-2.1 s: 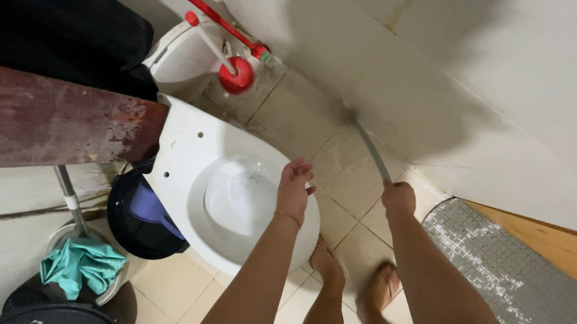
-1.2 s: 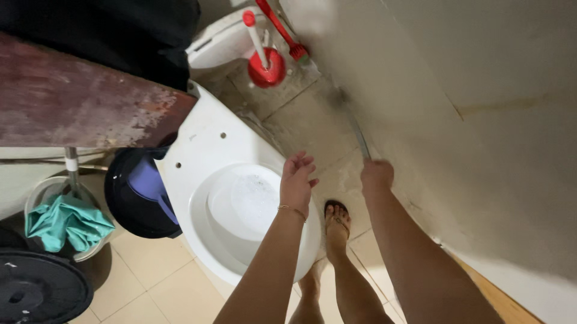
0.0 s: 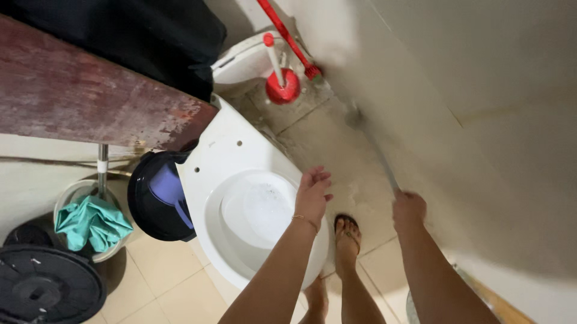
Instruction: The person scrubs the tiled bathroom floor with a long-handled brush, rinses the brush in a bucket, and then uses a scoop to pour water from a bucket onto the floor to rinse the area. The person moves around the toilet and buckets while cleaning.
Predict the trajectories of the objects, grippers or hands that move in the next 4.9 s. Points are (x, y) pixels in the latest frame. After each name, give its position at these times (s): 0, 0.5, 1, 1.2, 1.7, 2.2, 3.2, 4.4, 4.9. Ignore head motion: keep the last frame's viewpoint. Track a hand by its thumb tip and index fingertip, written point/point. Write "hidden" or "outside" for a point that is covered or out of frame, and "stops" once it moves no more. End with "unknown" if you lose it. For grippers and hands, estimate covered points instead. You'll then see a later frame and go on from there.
grey long-handled scrub brush: (379, 156) (378, 151) (385, 225) (360, 202) (339, 141) (337, 146) (281, 127) (303, 144) (382, 189)
left hand: (326, 181)/(323, 168) (330, 209)/(328, 194) (325, 231)/(325, 215) (306, 216)/(306, 200) (284, 162)/(283, 150) (289, 154)/(287, 145) (266, 153)/(262, 144) (282, 158)/(278, 149) (307, 168)/(305, 155)
right hand: (398, 189)/(397, 194) (395, 196)/(393, 197) (404, 266)/(391, 275) (373, 234)/(369, 241) (353, 163)/(353, 155) (357, 166)/(355, 162) (301, 136)/(298, 134) (323, 155)/(318, 150) (407, 215)/(406, 210)

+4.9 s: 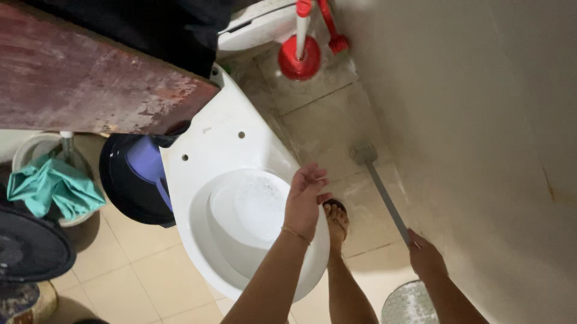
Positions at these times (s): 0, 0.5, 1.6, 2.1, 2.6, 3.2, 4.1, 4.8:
grey long-handled scrub brush: (389, 202) (395, 227) outside outside outside outside outside outside
left hand: (318, 184)/(318, 165) (337, 241)/(341, 224) outside outside outside outside outside outside
right hand: (411, 237)/(410, 230) (406, 267)/(406, 263) outside outside outside outside outside outside

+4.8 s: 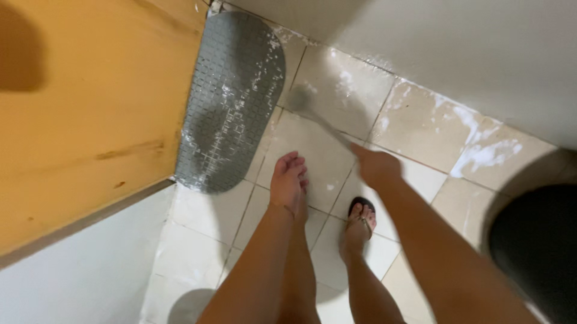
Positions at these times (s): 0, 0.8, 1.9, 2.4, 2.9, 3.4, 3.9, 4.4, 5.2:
grey long-handled scrub brush: (333, 131) (305, 66) (309, 154) (422, 239) (455, 210) (489, 211) (469, 273) (430, 193) (425, 250)
left hand: (298, 168)/(297, 155) (258, 149)/(259, 137) (290, 179)/(289, 167) (337, 192)/(341, 179) (398, 217)/(400, 205) (425, 239)/(426, 228) (444, 233)/(443, 223) (418, 235)/(420, 222) (376, 237)/(377, 226)
right hand: (363, 161)/(352, 144) (335, 98)/(330, 86) (331, 186)/(324, 167) (425, 280)/(430, 252) (435, 265)/(449, 243) (465, 256)/(469, 236) (445, 311)/(461, 293) (414, 237)/(421, 211) (413, 285)/(422, 264)

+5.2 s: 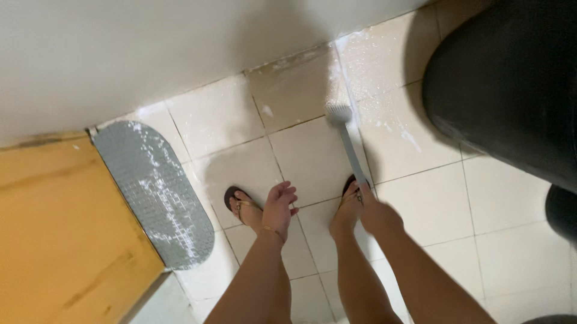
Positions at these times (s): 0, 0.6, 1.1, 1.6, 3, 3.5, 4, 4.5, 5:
grey long-handled scrub brush: (354, 162) (299, 187) (283, 215) (269, 236) (293, 273) (310, 199) (382, 215) (376, 144) (391, 204)
left hand: (289, 193)/(290, 183) (303, 216)/(310, 223) (281, 252)/(282, 258) (277, 274)/(285, 282) (298, 315)/(298, 305) (328, 236)/(332, 236) (365, 237)/(366, 226) (343, 196)/(341, 188) (353, 196)/(352, 188)
right hand: (367, 199)/(365, 174) (304, 228)/(302, 209) (328, 247)/(328, 232) (320, 229)/(319, 218) (329, 240)/(329, 231) (329, 227)/(335, 231) (407, 237)/(413, 250) (386, 173)/(386, 192) (398, 238)/(398, 255)

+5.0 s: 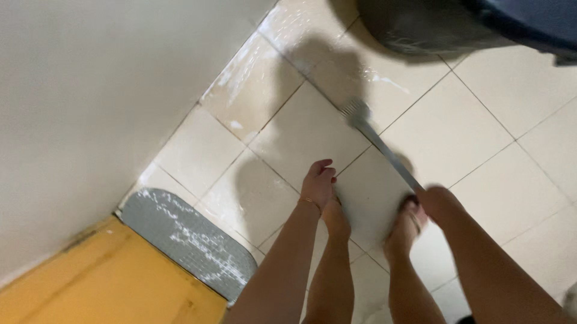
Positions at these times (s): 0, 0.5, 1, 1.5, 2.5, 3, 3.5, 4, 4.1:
grey long-handled scrub brush: (392, 157) (450, 192) (448, 201) (502, 294) outside outside outside (484, 309) (515, 304)
left hand: (332, 171)/(333, 163) (377, 196)/(376, 186) (424, 207)/(421, 196) (445, 228)/(441, 218) (564, 308)/(554, 296) outside/(576, 310) outside outside outside/(570, 281)
right hand: (415, 190)/(425, 206) (470, 229)/(475, 244) (475, 234)/(475, 243) outside outside outside outside/(522, 322) (474, 318)/(467, 308) (503, 317)/(492, 306)

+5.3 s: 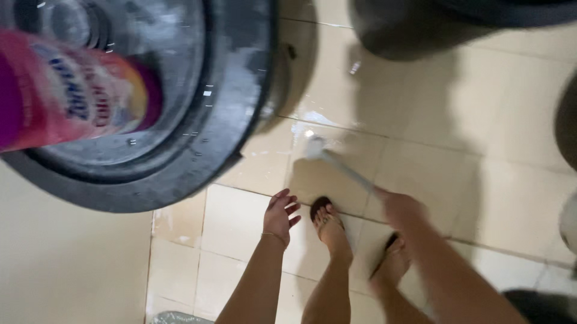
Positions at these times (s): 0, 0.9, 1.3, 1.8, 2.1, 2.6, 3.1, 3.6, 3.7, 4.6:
grey long-handled scrub brush: (352, 175) (376, 93) (355, 104) (362, 153) (326, 233) (330, 272) (383, 321) outside outside outside
left hand: (285, 198)/(288, 190) (347, 158)/(348, 149) (331, 196)/(333, 185) (364, 283)/(363, 269) (371, 306)/(369, 291) outside outside outside outside outside
right hand: (393, 203)/(374, 186) (413, 111)/(406, 97) (387, 113)/(386, 111) (401, 159)/(386, 148) (360, 223)/(349, 215) (342, 256)/(337, 251) (380, 309)/(377, 298) (353, 314)/(360, 305) outside/(392, 323) outside

